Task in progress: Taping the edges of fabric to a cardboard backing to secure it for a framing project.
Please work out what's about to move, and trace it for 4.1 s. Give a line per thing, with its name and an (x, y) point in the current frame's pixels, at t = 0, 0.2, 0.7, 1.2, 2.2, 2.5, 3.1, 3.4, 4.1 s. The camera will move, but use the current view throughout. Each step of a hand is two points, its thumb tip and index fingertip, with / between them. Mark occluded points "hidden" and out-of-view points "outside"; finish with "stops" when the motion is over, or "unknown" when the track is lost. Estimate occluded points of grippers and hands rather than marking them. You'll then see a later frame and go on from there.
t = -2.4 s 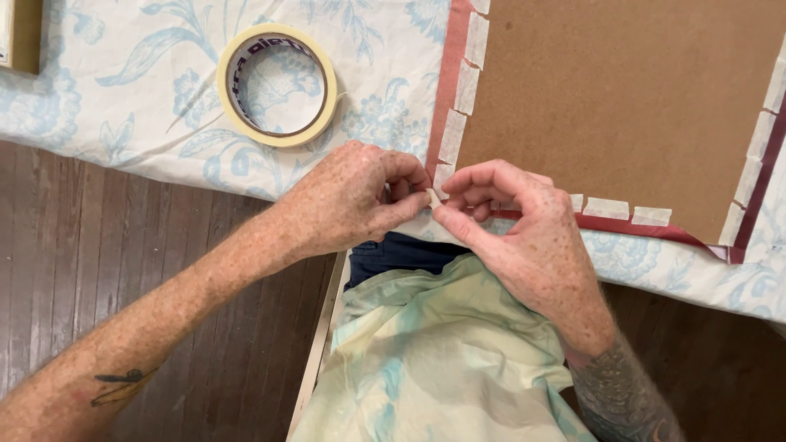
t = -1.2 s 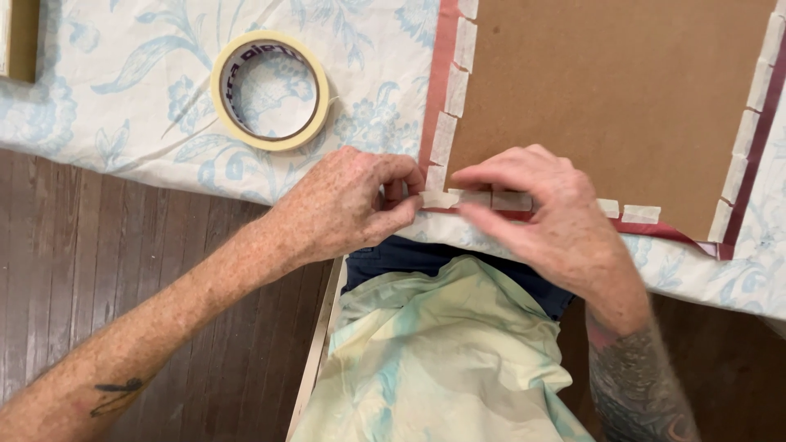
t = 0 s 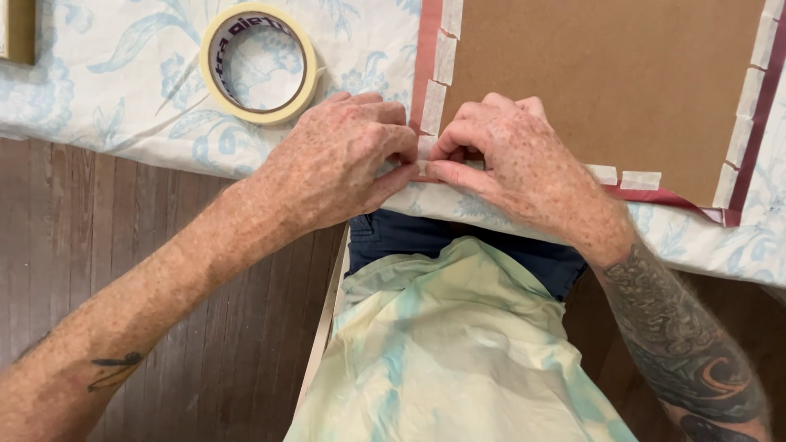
left hand: (424, 169)/(396, 170) (436, 175)/(395, 168) (438, 173)/(405, 158) (431, 168)/(403, 154) (432, 171)/(408, 154) (436, 167)/(409, 155) (432, 163)/(418, 142) (428, 168)/(413, 140) (418, 165)/(417, 130)
right hand: (427, 173)/(440, 170) (428, 172)/(442, 169) (431, 174)/(445, 170) (427, 177)/(444, 169) (424, 173)/(453, 167) (425, 172)/(456, 167) (424, 170)/(460, 172) (428, 170)/(462, 168) (456, 164)/(465, 159)

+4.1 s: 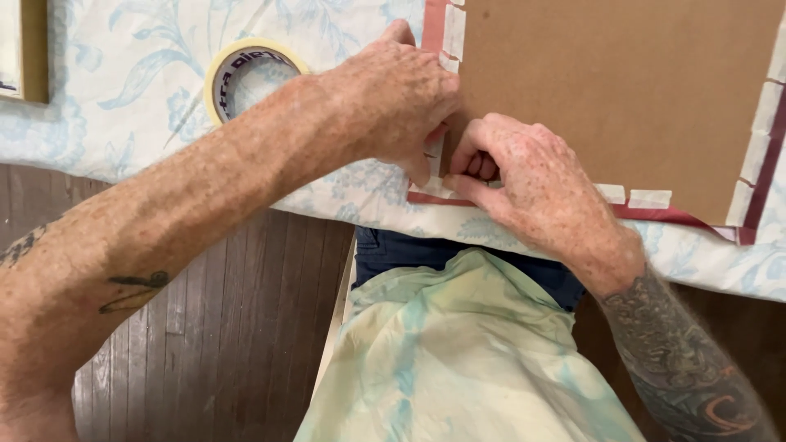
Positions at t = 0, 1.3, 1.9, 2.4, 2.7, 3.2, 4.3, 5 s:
roll of masking tape: (255, 76) (255, 76) (255, 76) (255, 76) (248, 80) (267, 114) (335, 123) (230, 85)
piece of masking tape: hidden hidden hidden hidden hidden (347, 136) (409, 126) (671, 160)
left hand: (414, 179)/(412, 144) (456, 262)/(421, 186) (457, 264)/(421, 192) (456, 258)/(421, 189) (311, 145)/(292, 101) (322, 140)/(332, 94) (381, 148)/(380, 138) (305, 91)/(299, 86)
right hand: (450, 180)/(460, 176) (473, 208)/(455, 184) (401, 179)/(411, 178) (391, 155)/(399, 159) (333, 133)/(301, 56) (372, 135)/(350, 94) (404, 143)/(406, 104) (513, 343)/(489, 335)

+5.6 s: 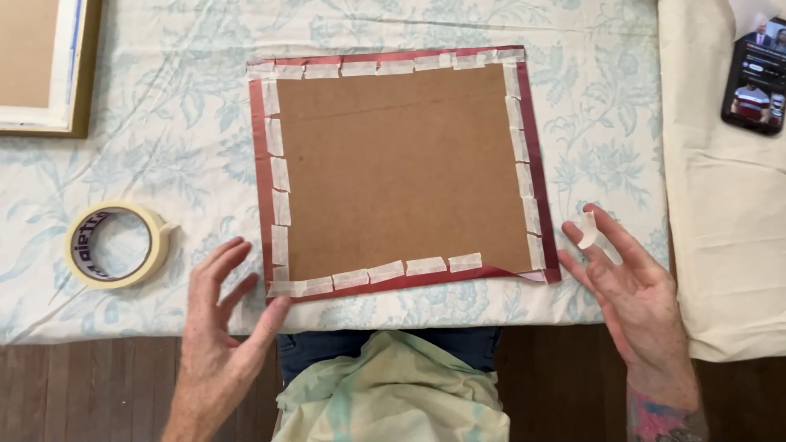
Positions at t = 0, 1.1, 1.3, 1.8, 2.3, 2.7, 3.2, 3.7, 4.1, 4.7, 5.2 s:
piece of masking tape: (588, 230) (460, 323) (446, 327) (447, 279) (447, 271) (444, 265) (453, 255) (442, 258) (440, 256) (450, 251) (450, 255)
left hand: (284, 305)/(248, 245) (440, 274)/(451, 257) (459, 263)/(446, 263) (456, 263)/(446, 253) (420, 258)/(432, 257) (436, 254)/(446, 253) (456, 248)/(464, 232) (436, 240)/(459, 222) (437, 245)/(458, 222) (441, 241)/(459, 232) (422, 240)/(453, 241)
right hand: (594, 267)/(596, 215) (452, 322)/(452, 307) (448, 335)/(449, 312) (450, 285)/(452, 275) (449, 273)/(461, 267) (447, 267)/(461, 261) (460, 258)/(471, 240) (449, 259)/(476, 243) (447, 257)/(468, 239) (446, 252)/(464, 245) (454, 265)/(462, 246)

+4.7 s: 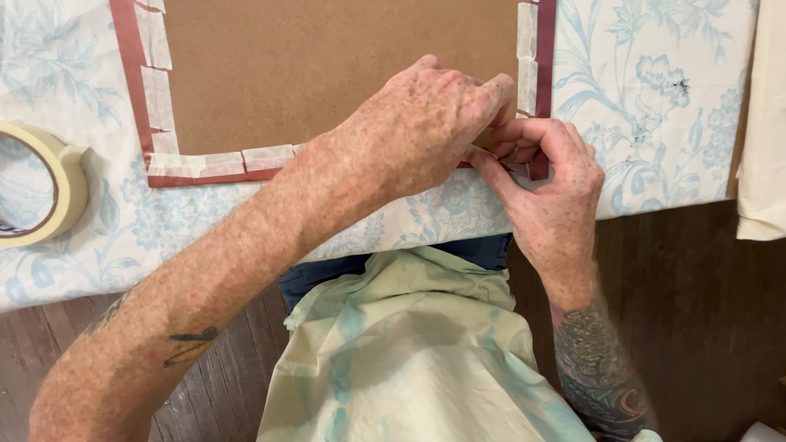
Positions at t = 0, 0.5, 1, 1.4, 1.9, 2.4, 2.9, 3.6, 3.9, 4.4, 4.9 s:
piece of masking tape: (476, 151) (475, 156) (484, 162) (479, 160) (475, 153) (468, 155) stops
left hand: (460, 138)/(486, 123) (435, 139)/(477, 137) (482, 154)/(463, 148) (476, 149)/(460, 141) (479, 142)/(443, 133) (465, 148)/(461, 141) (475, 153)/(445, 142) (459, 142)/(434, 134) (462, 145)/(442, 137) (464, 150)/(452, 127) (457, 168)/(438, 121)
right hand: (470, 152)/(496, 141) (481, 168)/(494, 142) (481, 167)/(492, 157) (487, 163)/(499, 161) (483, 156)/(497, 150) (479, 163)/(497, 160) (474, 167)/(494, 163) (470, 156)/(493, 155) (472, 158)/(487, 157) (479, 158)/(502, 159) (470, 167)/(506, 146)

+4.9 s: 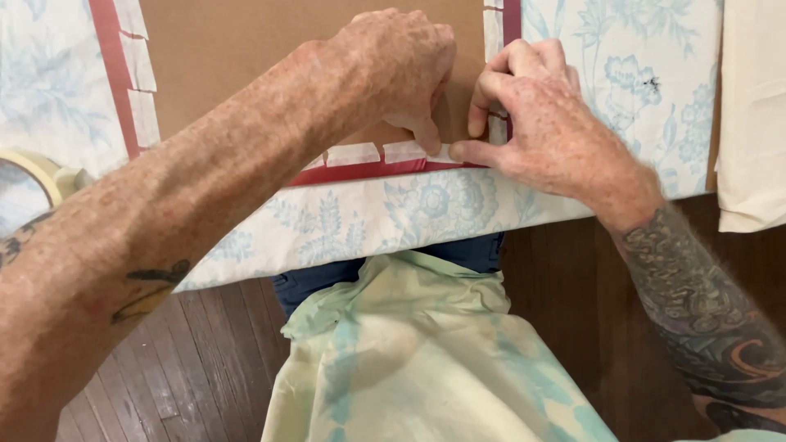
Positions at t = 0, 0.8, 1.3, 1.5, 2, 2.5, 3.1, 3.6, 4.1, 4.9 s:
roll of masking tape: (29, 184) (29, 184) (29, 184) (29, 184) (29, 184) outside outside hidden hidden (63, 215)
piece of masking tape: hidden hidden hidden hidden hidden (64, 220) (121, 227) hidden hidden (560, 162)
left hand: (436, 165)/(415, 119) (419, 215)/(401, 160) (444, 226)/(415, 151) (431, 216)/(413, 151) (111, 239)/(7, 194) (79, 243)/(37, 191) (116, 232)/(125, 213) (64, 265)/(69, 267) unknown
right hand: (448, 163)/(482, 140) (461, 183)/(429, 144) (484, 165)/(453, 128) (485, 162)/(457, 138) (214, 197)/(162, 124) (88, 215)/(35, 183) (140, 231)/(107, 209) (93, 333)/(50, 297) (400, 315)/(399, 279) (550, 185)/(578, 158)

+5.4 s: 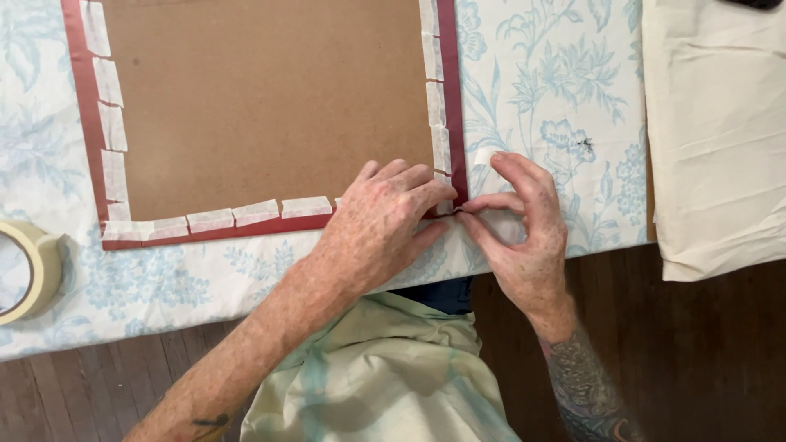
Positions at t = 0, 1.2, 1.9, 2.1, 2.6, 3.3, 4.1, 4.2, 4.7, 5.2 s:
piece of masking tape: (485, 157) (483, 143) (485, 168) (457, 229) (431, 220) (425, 215) (440, 212) (440, 211) (427, 206) (434, 205)
left hand: (448, 219)/(447, 200) (441, 208)/(430, 209) (427, 195)/(414, 206) (422, 198)/(419, 205) (429, 184)/(432, 162) (425, 188)/(421, 183) (427, 215)/(418, 207) (419, 208)/(415, 207) (396, 201)/(415, 204) (424, 196)/(418, 196)
right hand: (461, 213)/(495, 161) (454, 213)/(495, 144) (464, 215)/(490, 172) (465, 227)/(471, 220) (431, 222)/(452, 219) (425, 215)/(455, 219) (426, 209)/(445, 209) (423, 211)/(443, 206) (434, 213)/(444, 207) (435, 211)/(441, 198)

